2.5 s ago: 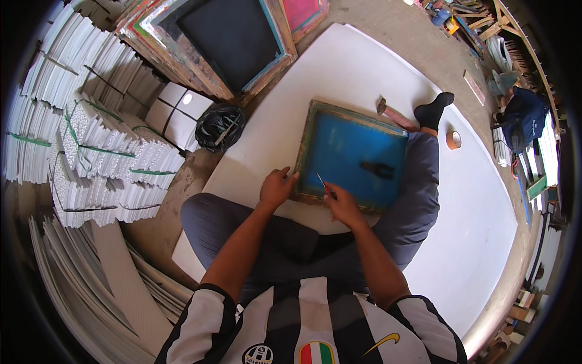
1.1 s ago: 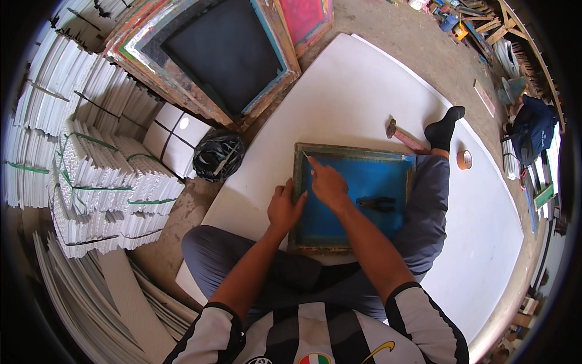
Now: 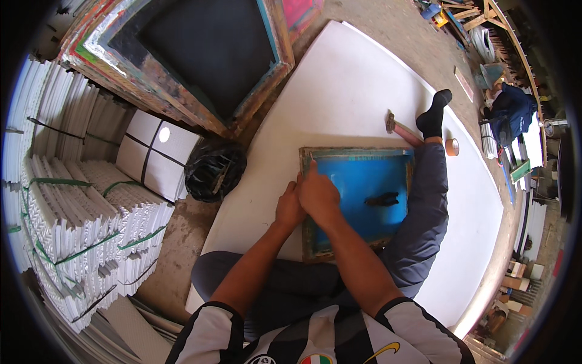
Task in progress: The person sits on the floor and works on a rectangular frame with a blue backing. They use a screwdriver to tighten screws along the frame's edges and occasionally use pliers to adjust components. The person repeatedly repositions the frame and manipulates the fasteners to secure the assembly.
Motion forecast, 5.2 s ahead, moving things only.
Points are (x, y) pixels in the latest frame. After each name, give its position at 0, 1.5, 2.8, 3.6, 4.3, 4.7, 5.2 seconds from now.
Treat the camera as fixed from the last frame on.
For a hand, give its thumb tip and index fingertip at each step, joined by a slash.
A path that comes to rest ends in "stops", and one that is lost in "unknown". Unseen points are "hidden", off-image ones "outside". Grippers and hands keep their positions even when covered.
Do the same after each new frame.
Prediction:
screwdriver: (313, 161) (316, 162) (316, 166) (314, 165) (324, 178) (317, 163) (316, 164)
right hand: (306, 182)/(315, 164) (316, 179)/(319, 165) (311, 177)/(316, 160) (310, 175)/(314, 162) (325, 173)/(319, 164) (317, 176)/(318, 160) (316, 177)/(317, 162)

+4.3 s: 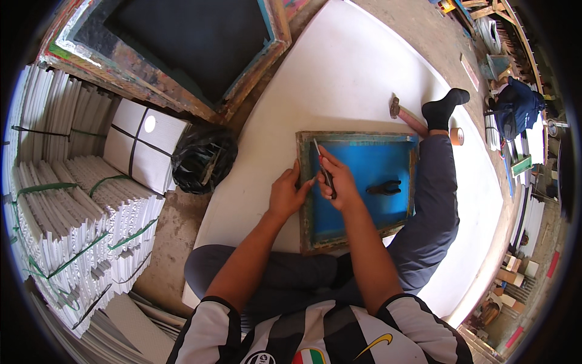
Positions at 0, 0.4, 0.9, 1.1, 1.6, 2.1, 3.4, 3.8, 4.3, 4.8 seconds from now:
screwdriver: (323, 165) (316, 149) (314, 150) (302, 144) (313, 147) (317, 159) (314, 161) (309, 151) (307, 146) (314, 166)
right hand: (324, 160)/(318, 149) (315, 163)/(317, 146) (314, 164)/(315, 147) (307, 160)/(306, 141) (317, 163)/(317, 147) (316, 161)/(315, 149) (313, 163)/(312, 153) (310, 165)/(312, 150) (302, 161)/(308, 146) (314, 160)/(311, 148)

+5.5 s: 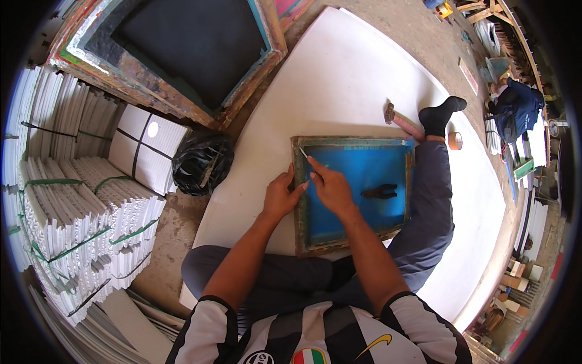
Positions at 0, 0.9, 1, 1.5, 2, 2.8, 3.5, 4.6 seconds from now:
right hand: (312, 174)/(312, 157) (308, 174)/(308, 154) (307, 173)/(306, 155) (312, 167)/(307, 153) (309, 167)/(306, 153) (312, 159)/(303, 151) (312, 159)/(305, 148) (309, 180)/(309, 155)

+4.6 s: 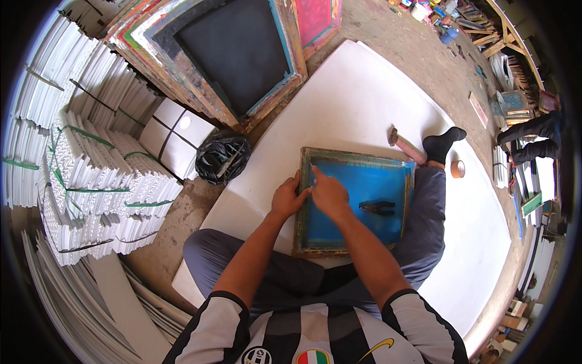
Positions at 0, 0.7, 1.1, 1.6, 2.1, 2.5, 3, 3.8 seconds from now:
right hand: (313, 189)/(316, 167) (310, 181)/(311, 168) (313, 186)/(313, 170) (313, 180)/(312, 166) (313, 171)/(310, 159) (315, 174)/(308, 166) (316, 183)/(313, 170) (316, 192)/(313, 170)

